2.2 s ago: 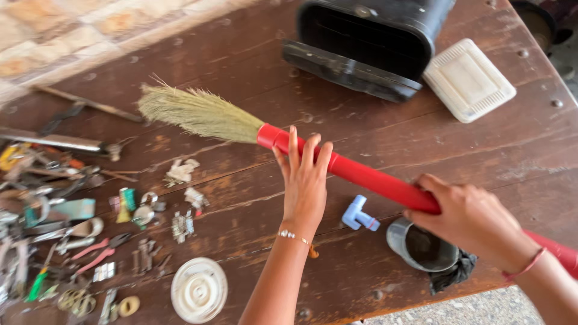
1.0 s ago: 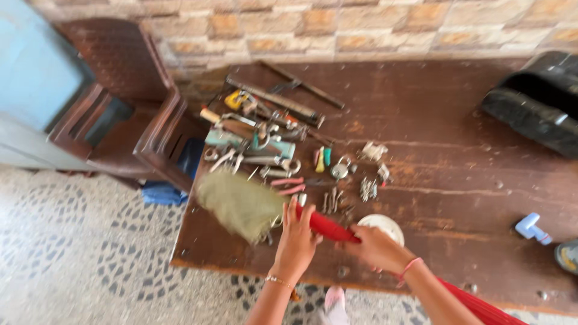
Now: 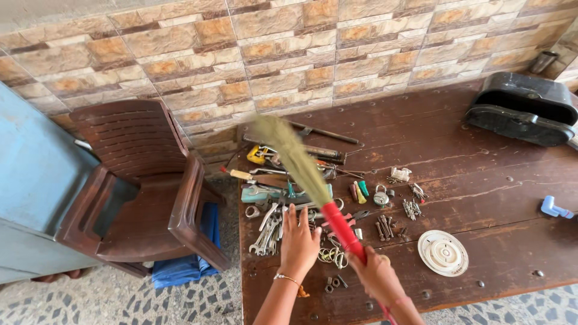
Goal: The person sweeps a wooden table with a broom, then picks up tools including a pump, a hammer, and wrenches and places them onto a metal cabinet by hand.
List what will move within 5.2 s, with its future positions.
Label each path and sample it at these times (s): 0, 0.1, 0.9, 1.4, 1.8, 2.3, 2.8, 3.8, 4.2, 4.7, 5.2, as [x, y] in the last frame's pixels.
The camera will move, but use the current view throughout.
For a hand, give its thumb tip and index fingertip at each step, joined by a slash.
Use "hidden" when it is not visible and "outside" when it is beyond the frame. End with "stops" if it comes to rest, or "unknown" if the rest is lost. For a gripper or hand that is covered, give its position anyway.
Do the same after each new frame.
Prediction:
grass broom with red handle: [347, 237] [347, 231] [340, 216] [342, 211] [346, 184] [335, 170] [333, 173] [351, 164] [347, 181] [345, 169] [344, 174]
left hand: [318, 229]/[303, 206] [317, 229]/[302, 207] [299, 212]/[285, 195] [309, 198]/[298, 181] [311, 185]/[300, 168] [297, 181]/[286, 164] [289, 174]/[279, 159] [284, 176]/[276, 161] [282, 177]/[274, 162] stops
right hand: [347, 256]/[356, 261] [345, 248]/[354, 255] [339, 230]/[347, 241] [339, 222]/[346, 236] [348, 190]/[356, 207] [338, 178]/[344, 190] [338, 184]/[343, 178] [353, 166]/[364, 177] [345, 184]/[358, 191] [343, 171]/[359, 177] [344, 176]/[358, 182]

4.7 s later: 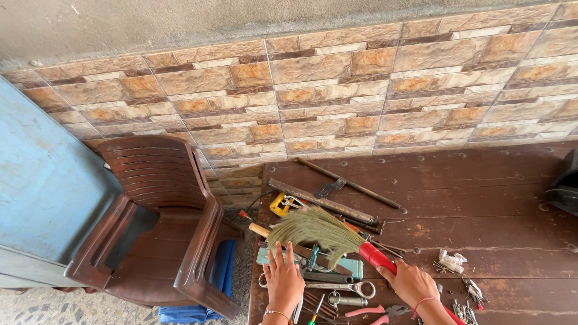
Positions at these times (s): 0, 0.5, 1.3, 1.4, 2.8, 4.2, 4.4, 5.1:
grass broom with red handle: [381, 261] [379, 265] [417, 245] [415, 238] [415, 225] [435, 249] [457, 241] [392, 302]
left hand: [296, 266]/[288, 243] [297, 265]/[291, 243] [303, 267]/[297, 244] [304, 267]/[298, 244] [305, 260]/[300, 238] [313, 271]/[310, 241] [320, 270]/[315, 241] [334, 269]/[359, 248]
right hand: [380, 267]/[399, 274] [380, 270]/[395, 276] [409, 245]/[418, 266] [408, 239]/[417, 259] [408, 226]/[426, 236] [429, 251]/[448, 259] [451, 249]/[471, 256] [392, 321]/[404, 293]

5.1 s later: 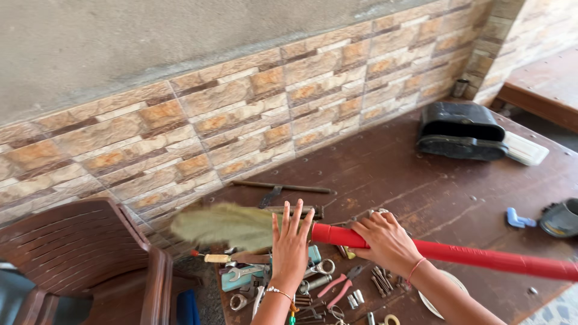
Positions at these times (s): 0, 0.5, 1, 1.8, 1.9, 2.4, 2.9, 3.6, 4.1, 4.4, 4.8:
grass broom with red handle: [348, 237] [419, 247] [534, 209] [538, 153] [534, 153] [508, 174] [481, 198] [477, 193] [487, 198] stops
left hand: [297, 237]/[310, 210] [373, 252]/[378, 233] [479, 219]/[485, 199] [499, 163]/[504, 152] [498, 163]/[501, 153] [485, 181]/[485, 175] [463, 202]/[461, 198] [457, 195]/[453, 187] [467, 197]/[459, 184] [465, 200]/[457, 184] [477, 196]/[466, 183]
right hand: [352, 251]/[353, 226] [430, 260]/[426, 236] [547, 218]/[537, 196] [553, 164]/[541, 147] [548, 164]/[535, 148] [518, 181]/[508, 171] [491, 202]/[480, 193] [476, 194]/[468, 185] [481, 192]/[474, 179] [487, 197]/[480, 180] [511, 203]/[506, 179]

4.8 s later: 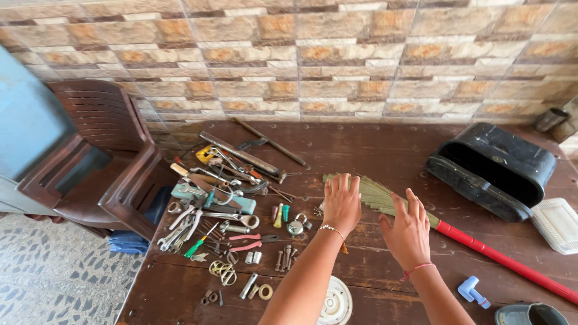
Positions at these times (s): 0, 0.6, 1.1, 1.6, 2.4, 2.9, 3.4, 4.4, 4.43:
left hand: [358, 196]/[356, 179] [305, 249]/[298, 226] [193, 276]/[184, 250] [48, 237]/[40, 215] [71, 137]/[68, 119] [118, 119]/[119, 98] [150, 111]/[155, 91] [230, 140]/[239, 132] [231, 142]/[239, 134]
right hand: [382, 218]/[394, 192] [314, 282]/[324, 249] [215, 291]/[230, 257] [92, 250]/[109, 224] [98, 156]/[111, 133] [138, 133]/[154, 117] [169, 129]/[189, 118] [254, 156]/[265, 149] [253, 156]/[265, 149]

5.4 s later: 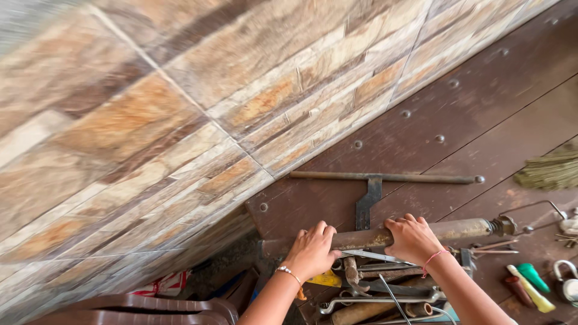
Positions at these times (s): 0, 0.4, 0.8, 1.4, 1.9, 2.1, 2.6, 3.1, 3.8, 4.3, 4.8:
metal hand pump with hose: [375, 237] [367, 254] outside outside outside outside outside outside outside hidden outside
left hand: [340, 255]/[331, 234] [355, 281]/[348, 235] outside/[331, 307] outside outside outside outside outside unknown
right hand: [390, 249]/[388, 228] [371, 272]/[375, 241] outside outside/[409, 312] outside outside outside outside unknown

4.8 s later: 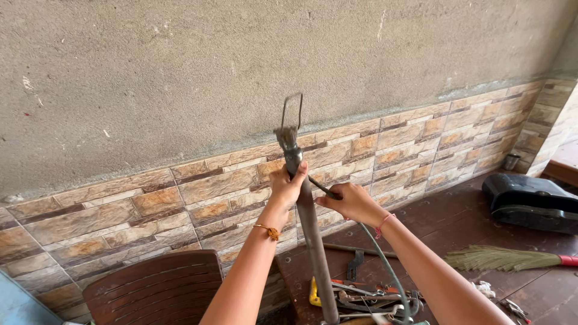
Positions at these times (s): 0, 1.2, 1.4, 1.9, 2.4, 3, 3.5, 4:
metal hand pump with hose: [312, 230] [334, 205] [324, 200] [294, 212] [290, 183] [313, 205] [296, 210] [279, 199]
left hand: [308, 159]/[303, 179] [228, 139]/[260, 140] [211, 128]/[247, 131] [275, 130]/[294, 137] [236, 142]/[241, 138] [217, 138]/[250, 134] [248, 124]/[279, 132] [201, 137]/[213, 133]
right hand: [317, 202]/[330, 209] [345, 231]/[350, 243] [355, 235]/[360, 238] [352, 193]/[361, 201] [326, 216]/[314, 217] [344, 255]/[345, 251] [355, 241]/[374, 235] [335, 254]/[355, 235]

